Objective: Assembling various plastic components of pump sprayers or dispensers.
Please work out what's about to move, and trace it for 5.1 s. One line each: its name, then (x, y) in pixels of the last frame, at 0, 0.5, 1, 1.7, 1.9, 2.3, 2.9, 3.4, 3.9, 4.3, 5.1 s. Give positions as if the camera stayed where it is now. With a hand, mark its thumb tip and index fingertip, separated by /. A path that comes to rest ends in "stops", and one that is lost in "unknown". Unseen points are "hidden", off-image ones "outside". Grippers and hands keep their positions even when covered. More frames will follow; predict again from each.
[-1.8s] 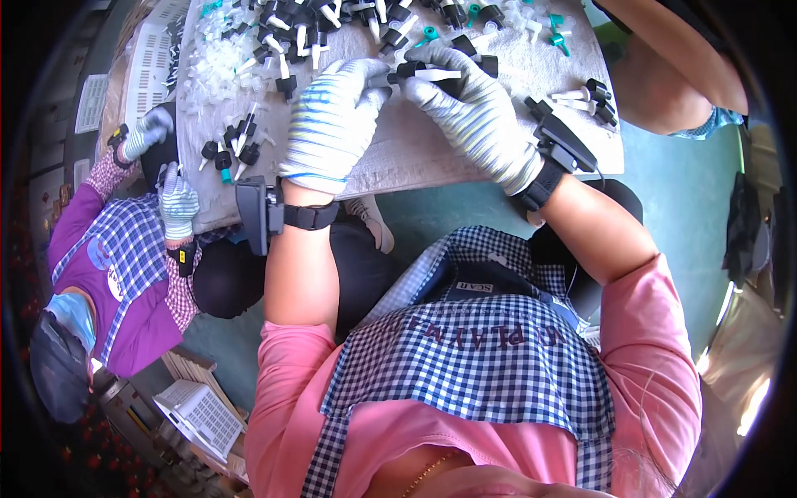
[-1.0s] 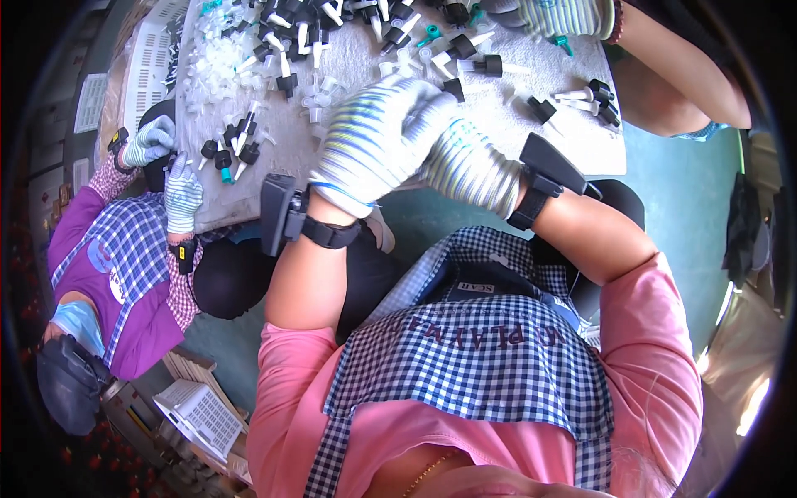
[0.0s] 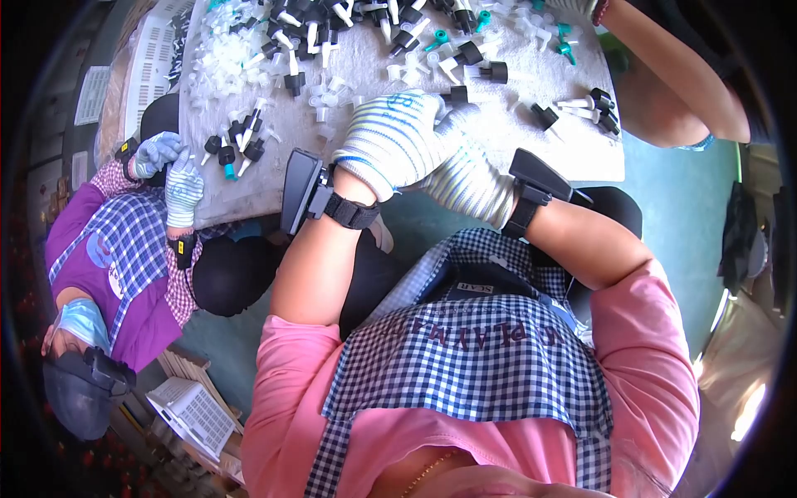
black pump with white stem: hidden hidden (408, 123) (460, 106) stops
black pump with white stem: (406, 41) (406, 41) (406, 41) (406, 41) (406, 41) (420, 42) (427, 46) (434, 62) (425, 40) (420, 38) (409, 36)
left hand: (450, 127)/(431, 110) (456, 120)/(422, 113) (387, 55)/(380, 46) (397, 55)/(387, 45) (390, 51)/(381, 43) (426, 52)/(428, 18) (423, 63)/(425, 41) (396, 97)/(397, 78) (369, 41)/(370, 27) (356, 41)/(354, 26) (354, 39)/(359, 28)
right hand: (401, 178)/(397, 157) (406, 177)/(401, 162) (404, 142)/(396, 106) (448, 86)/(447, 61) (451, 72)/(446, 46) (450, 54)/(445, 28) (446, 55)/(435, 26) (453, 62)/(446, 45) (449, 45)/(444, 33) (446, 44)/(443, 47) (430, 68)/(429, 48)

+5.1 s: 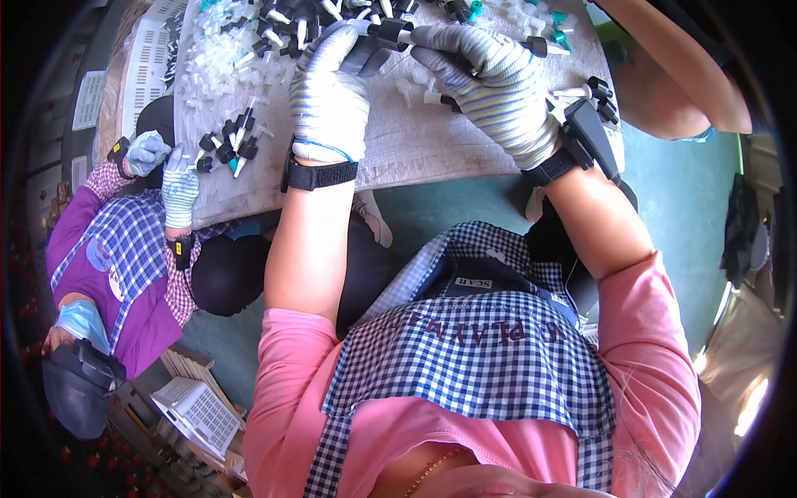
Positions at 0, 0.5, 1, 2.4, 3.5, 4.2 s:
black pump with white stem: (392, 31) (389, 49) (388, 118) hidden (401, 110) (405, 90)
left hand: (343, 36)/(347, 24) (324, 35)/(333, 30) (383, 79)/(399, 57) (397, 40)/(431, 88) (392, 60)/(392, 59) (382, 65)/(377, 49)
right hand: (419, 62)/(419, 42) (405, 68)/(402, 60) (378, 148)/(381, 116) (380, 155)/(377, 125) (382, 131)/(376, 108) (386, 108)/(386, 99)

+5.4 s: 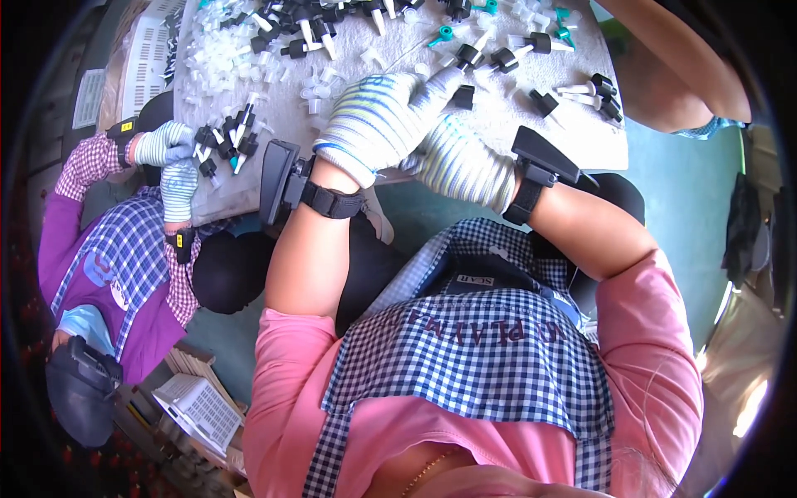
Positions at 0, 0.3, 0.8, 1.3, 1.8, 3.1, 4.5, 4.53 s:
black pump with white stem: hidden hidden hidden (413, 137) (532, 92) hidden hidden hidden
bunch of black and white pumps: hidden hidden hidden hidden hidden (406, 51) (398, 70) (403, 71)
left hand: (410, 140)/(453, 70) (433, 111)/(455, 83) (419, 114)/(440, 82) (382, 64)/(392, 65) (458, 114)/(464, 88) (414, 56)/(401, 30) (375, 33)/(395, 27) (377, 35)/(397, 30)
right hand: (389, 160)/(383, 137) (398, 167)/(392, 142) (393, 171)/(385, 147) (401, 158)/(399, 122) (518, 98)/(530, 83) (488, 87)/(499, 71) (456, 35)/(447, 45) (457, 30)/(446, 43)

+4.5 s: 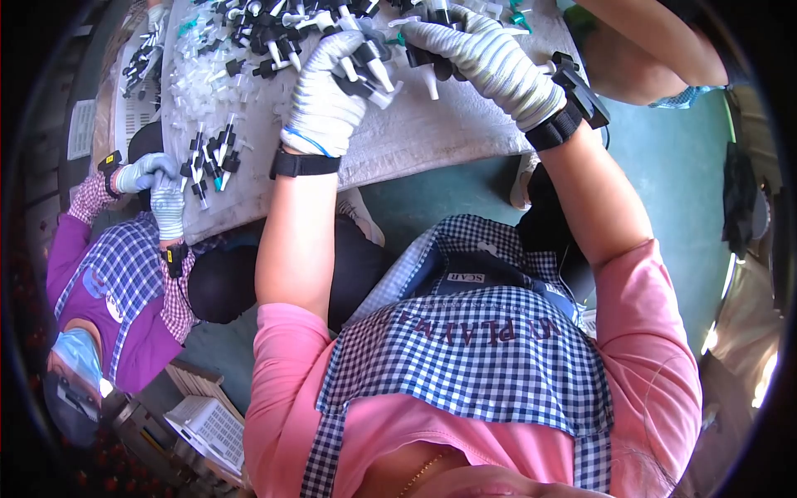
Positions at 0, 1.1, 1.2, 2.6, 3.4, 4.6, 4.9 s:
bunch of black and white pumps: (367, 70) (270, 216) (253, 248) hidden hidden hidden hidden
black pump with white stem: hidden hidden hidden hidden hidden (308, 64) (304, 83)
left hand: (337, 38)/(357, 30) (229, 200)/(246, 152) (210, 241)/(218, 195) (267, 256)/(224, 241) (276, 448)/(281, 436) (289, 90)/(283, 60) (319, 84)/(296, 53)
right hand: (408, 19)/(402, 34) (459, 12)/outside (468, 7)/outside (386, 86)/(367, 68) (374, 88)/(345, 51) (407, 79)/(392, 53) (394, 81)/(385, 46)

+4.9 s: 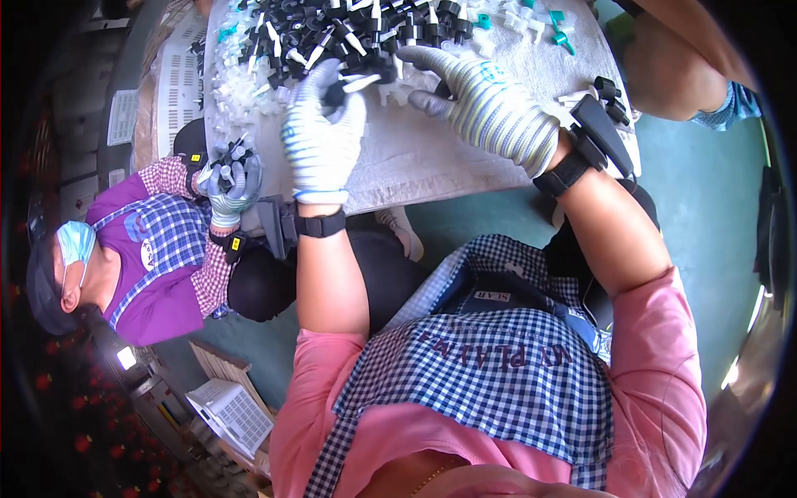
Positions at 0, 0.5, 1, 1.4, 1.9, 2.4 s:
black pump with white stem: (340, 91) (404, 94) (396, 92) (409, 80) stops
black pump with white stem: hidden (432, 73) (461, 85) (458, 92) (426, 106) (420, 110)
left hand: (356, 94)/(337, 66) (376, 93)/(368, 69) (386, 109)/(374, 89) (392, 120)/(367, 89) (402, 130)/(387, 113) (401, 128)/(390, 103)
right hand: (420, 92)/(411, 60) (447, 75)/(447, 63) (478, 79)/(469, 60) (463, 102)/(453, 72) (436, 117)/(416, 90) (429, 122)/(411, 97)

